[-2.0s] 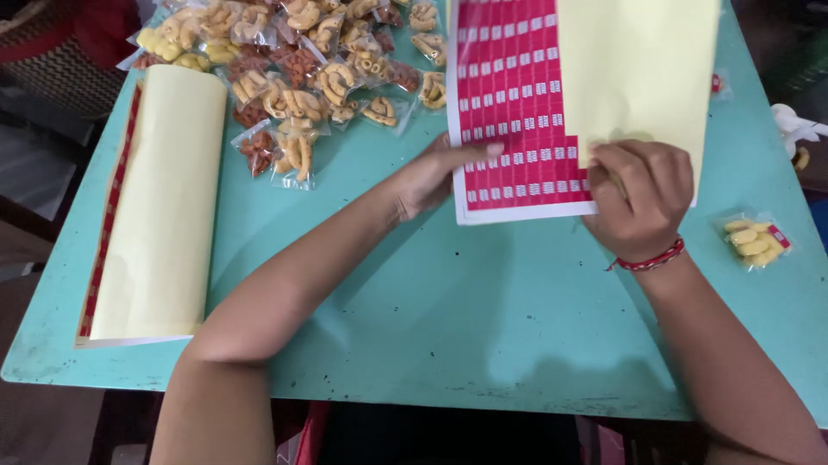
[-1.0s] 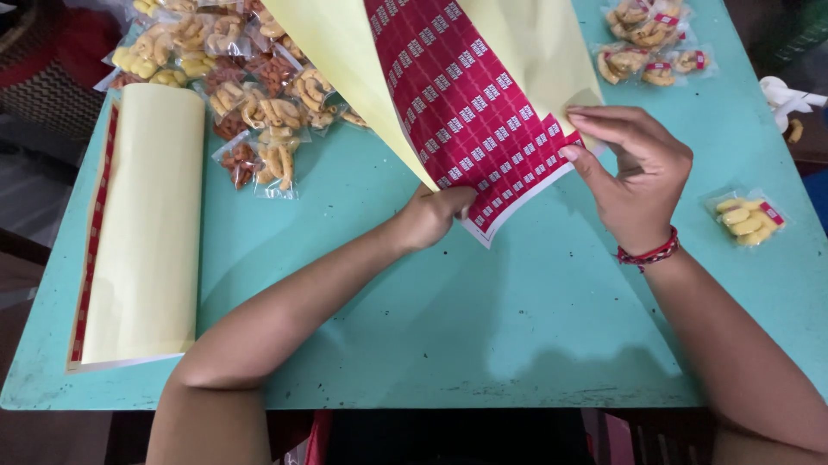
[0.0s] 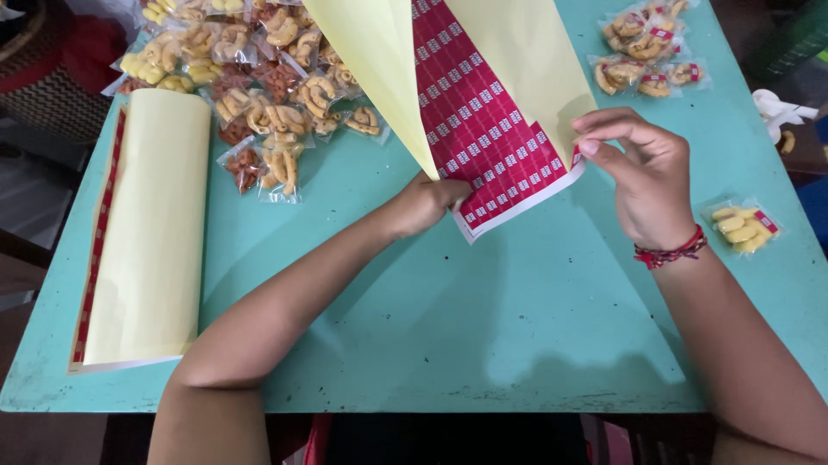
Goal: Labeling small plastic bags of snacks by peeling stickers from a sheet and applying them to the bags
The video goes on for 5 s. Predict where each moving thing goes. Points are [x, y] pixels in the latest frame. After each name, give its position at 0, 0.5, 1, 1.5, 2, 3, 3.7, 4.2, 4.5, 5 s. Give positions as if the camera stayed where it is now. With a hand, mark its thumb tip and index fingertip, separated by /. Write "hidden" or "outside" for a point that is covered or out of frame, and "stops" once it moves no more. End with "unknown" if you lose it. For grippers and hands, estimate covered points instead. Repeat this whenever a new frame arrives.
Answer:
yellow backing sheet with red stickers: [481, 88] [557, 187] [528, 228] [533, 210] stops
small red label sticker: [577, 154] [703, 102] [538, 184] [494, 217] [491, 218] [548, 165] [538, 170] [551, 159] [542, 165] [522, 184]
clear bag of reddish-brown snacks: hidden hidden hidden hidden hidden [481, 152] [486, 173] [484, 172] [497, 170] [494, 174]
left hand: [458, 201]/[444, 209] [452, 234]/[444, 229] [450, 192]/[448, 165] [291, 97]/[267, 47] [301, 96]/[262, 52] [497, 173]/[477, 148] [489, 186]/[487, 168] [497, 176]/[506, 157] [499, 187]/[507, 150] [508, 191]/[504, 162]
right hand: [585, 141]/[584, 140] [729, 94]/[744, 98] [544, 177]/[545, 165] [500, 211]/[496, 202] [497, 215]/[494, 205] [556, 157]/[560, 148] [548, 166]/[548, 156] [564, 156]/[566, 148] [553, 162]/[557, 154] [537, 178]/[540, 174]

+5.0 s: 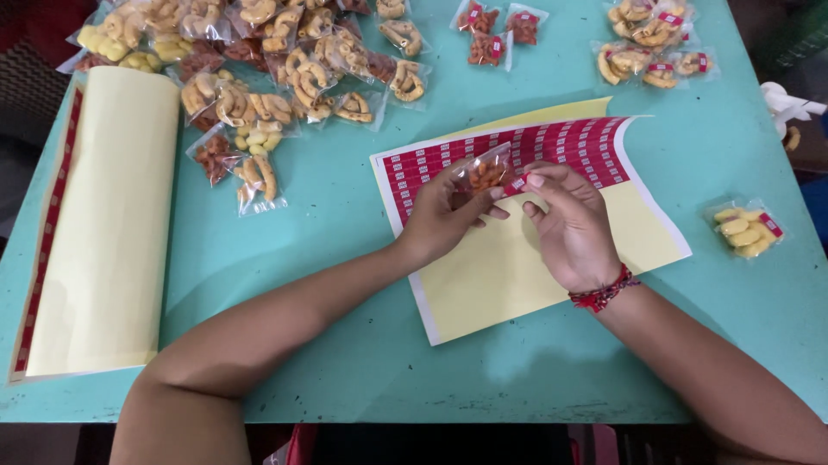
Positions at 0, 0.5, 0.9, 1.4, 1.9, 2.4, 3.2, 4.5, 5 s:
small red label sticker: [516, 185] [513, 193] [509, 193] [504, 197] [504, 197] [506, 195] [501, 197] [492, 200] [494, 199]
clear bag of reddish-brown snacks: [485, 173] [499, 184] [498, 186] [496, 188] [498, 187] [501, 185] [498, 186] [489, 189] [488, 187]
left hand: [500, 192]/[497, 160] [507, 210]/[507, 173] [506, 211]/[506, 178] [508, 212]/[508, 179] [509, 215]/[508, 181] [503, 205]/[513, 180] [493, 205]/[509, 181] [482, 198]/[496, 191] [480, 200]/[500, 188]
right hand: [532, 179]/[535, 174] [523, 188]/[528, 186] [517, 189]/[521, 188] [515, 190]/[518, 186] [514, 191]/[517, 186] [516, 189]/[520, 186] [508, 191]/[515, 187] [497, 204]/[504, 199] [499, 202]/[505, 194]

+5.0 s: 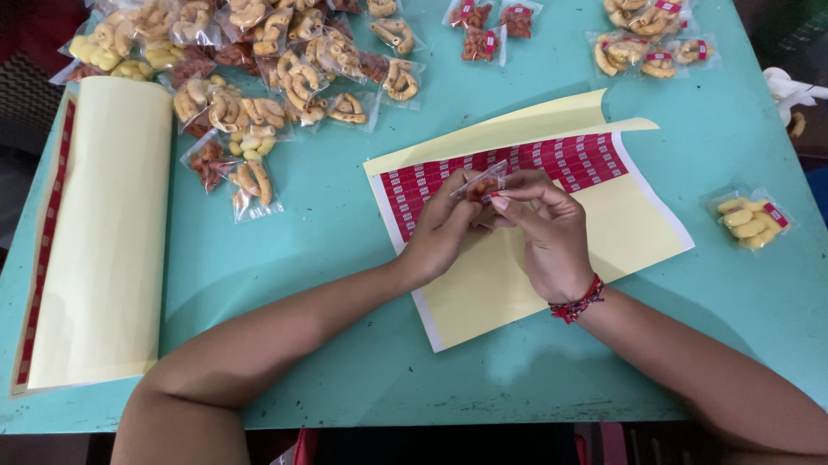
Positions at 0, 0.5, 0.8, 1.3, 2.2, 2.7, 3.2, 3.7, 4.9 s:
small red label sticker: [489, 198] [494, 192] [496, 191] [497, 184] [496, 191] [498, 183] [494, 188] stops
left hand: [475, 199]/[495, 186] [497, 197]/[504, 174] [496, 198]/[504, 169] [490, 184]/[495, 170] [490, 192]/[497, 175] [481, 184]/[493, 167] [494, 193]/[498, 168] [485, 190]/[496, 167] [485, 190]/[498, 170]
right hand: [494, 201]/[499, 193] [494, 192]/[505, 185] [499, 186]/[512, 176] [510, 187]/[519, 174] [509, 190]/[509, 175] [519, 182]/[516, 169] [499, 197]/[499, 170] [518, 189]/[516, 168] [512, 188]/[508, 173]

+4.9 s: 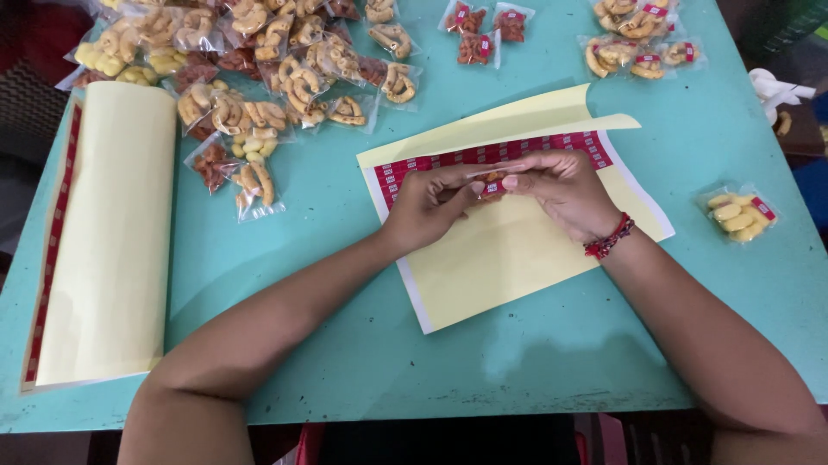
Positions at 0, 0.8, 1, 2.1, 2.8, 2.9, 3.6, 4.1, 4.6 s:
small red label sticker: [492, 187] outside [495, 3] hidden hidden hidden hidden hidden hidden
clear bag of reddish-brown snacks: [489, 183] [513, 5] [500, 14] [486, 15] stops
left hand: [482, 186]/[495, 166] [471, 221]/[486, 194] [469, 229]/[487, 197] [423, 171]/[439, 163] stops
right hand: [508, 185]/[504, 170] outside [505, 3]/outside [433, 210]/[430, 203] [434, 207]/[429, 203] [434, 207]/[430, 204] [435, 216]/[426, 205] [434, 207]/[427, 205] [438, 213]/[429, 209]

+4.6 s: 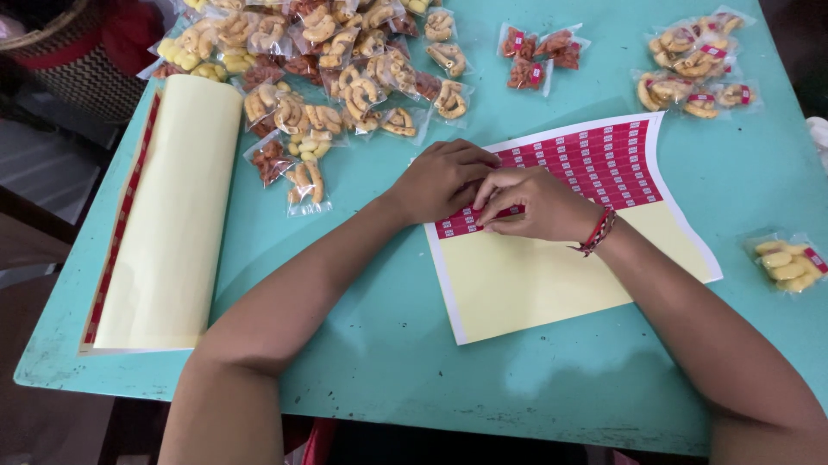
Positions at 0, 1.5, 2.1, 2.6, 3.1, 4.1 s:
small red label sticker: [484, 223] [500, 161] [499, 171] [488, 143] [496, 151] [518, 130]
left hand: [480, 188]/[493, 180] [474, 164]/[500, 157] [487, 159]/[485, 166] [474, 138]/[474, 141] [483, 147]/[483, 147] [391, 110]/[352, 56]
right hand: [487, 230]/[479, 224] [508, 163]/[506, 164] [513, 175]/[511, 172] [515, 157]/[517, 155] [510, 153]/[512, 149] [534, 137]/[536, 140]

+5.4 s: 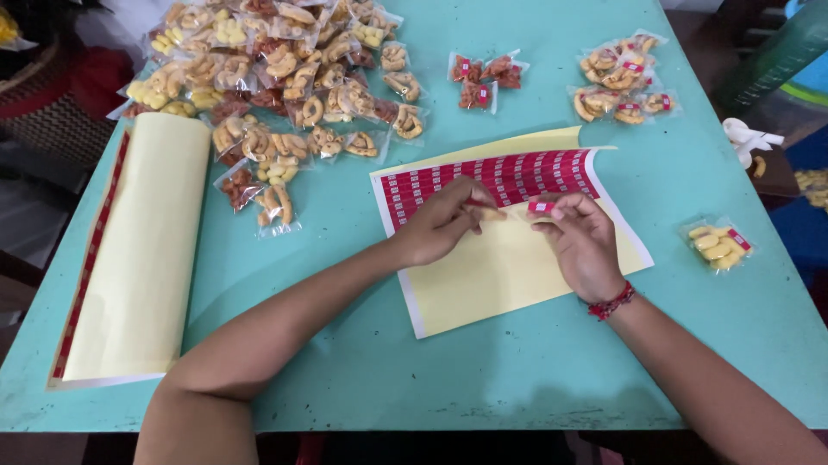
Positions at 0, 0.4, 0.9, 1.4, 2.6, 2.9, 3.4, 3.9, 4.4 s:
small red label sticker: [541, 207] [514, 240] [517, 241] [521, 235] [509, 233] [508, 234] [512, 239] [507, 239] [503, 237]
clear bag of tan curled snacks: [484, 211] [485, 224] [497, 219] [497, 217] [498, 228] [498, 229] [501, 227] [494, 226] [496, 233]
left hand: [477, 213]/[492, 206] [495, 244]/[492, 192] [490, 239]/[507, 179] [498, 240]/[507, 195] [498, 251]/[513, 207] [490, 251]/[509, 211] [490, 219]/[510, 210] [495, 238]/[508, 208] [503, 265]/[503, 216]
right hand: [552, 212]/[554, 210] [526, 241]/[531, 243] [534, 241]/[535, 241] [535, 236]/[536, 237] [519, 232]/[524, 234] [519, 234]/[525, 237] [522, 237]/[528, 238] [516, 238]/[520, 240] [514, 236]/[518, 237]

